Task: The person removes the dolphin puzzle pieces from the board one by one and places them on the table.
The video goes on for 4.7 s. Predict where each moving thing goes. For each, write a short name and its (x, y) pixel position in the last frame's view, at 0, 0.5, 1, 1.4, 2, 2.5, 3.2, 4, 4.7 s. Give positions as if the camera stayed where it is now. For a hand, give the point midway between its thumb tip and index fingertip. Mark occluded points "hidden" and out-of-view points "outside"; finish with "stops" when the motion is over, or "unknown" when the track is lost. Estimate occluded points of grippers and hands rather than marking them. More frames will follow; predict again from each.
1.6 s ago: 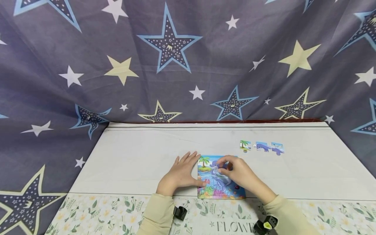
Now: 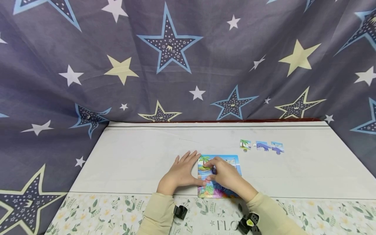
blue shoreline puzzle piece: (205, 174) (206, 174) (206, 173) (206, 173) (206, 173) (207, 171) (214, 165) (225, 159) (236, 153)
right hand: (202, 172) (201, 173) (202, 172) (202, 170) (203, 169) (205, 166) (212, 162) (222, 155) (234, 149)

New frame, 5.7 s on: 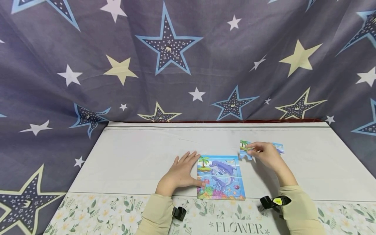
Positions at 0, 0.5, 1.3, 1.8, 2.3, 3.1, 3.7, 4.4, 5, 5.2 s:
right hand: (242, 149) (244, 153) (244, 151) (235, 149) (226, 156) (217, 168) stops

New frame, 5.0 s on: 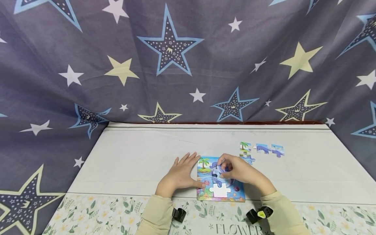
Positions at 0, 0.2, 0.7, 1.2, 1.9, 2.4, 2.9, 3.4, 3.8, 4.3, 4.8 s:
dolphin face puzzle piece: (218, 174) (218, 174) (218, 174) (222, 173) (233, 169) (237, 168) (244, 165) (251, 163) (257, 161) (262, 161) (263, 161)
right hand: (215, 171) (215, 170) (215, 169) (220, 166) (230, 162) (234, 160) (240, 157) (247, 156) (253, 154) (258, 154) (259, 154)

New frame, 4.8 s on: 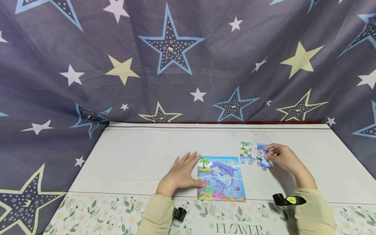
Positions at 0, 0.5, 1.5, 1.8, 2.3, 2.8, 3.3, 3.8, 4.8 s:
right hand: (259, 153) (260, 155) (257, 152) (250, 150) (240, 152) (232, 158) (228, 163) (226, 168) (224, 174)

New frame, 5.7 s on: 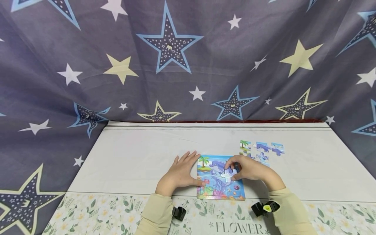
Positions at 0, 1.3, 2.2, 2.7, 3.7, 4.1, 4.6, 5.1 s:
blue and purple puzzle piece: (230, 175) (230, 173) (232, 174) (232, 174) (244, 165) (252, 161) (260, 158) (267, 157)
right hand: (224, 174) (224, 173) (226, 173) (227, 172) (240, 163) (247, 158) (256, 155) (263, 154)

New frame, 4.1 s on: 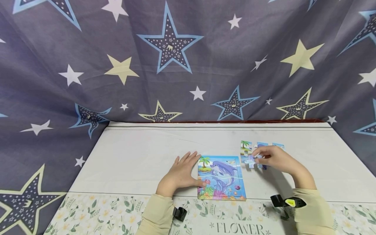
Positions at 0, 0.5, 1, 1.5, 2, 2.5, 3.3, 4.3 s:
blue and purple puzzle piece: (253, 161) (261, 158) (268, 157) (279, 159) (280, 160) (280, 161) hidden (280, 162)
right hand: (248, 158) (257, 155) (265, 154) (276, 156) (277, 158) (277, 158) (257, 154) (226, 164)

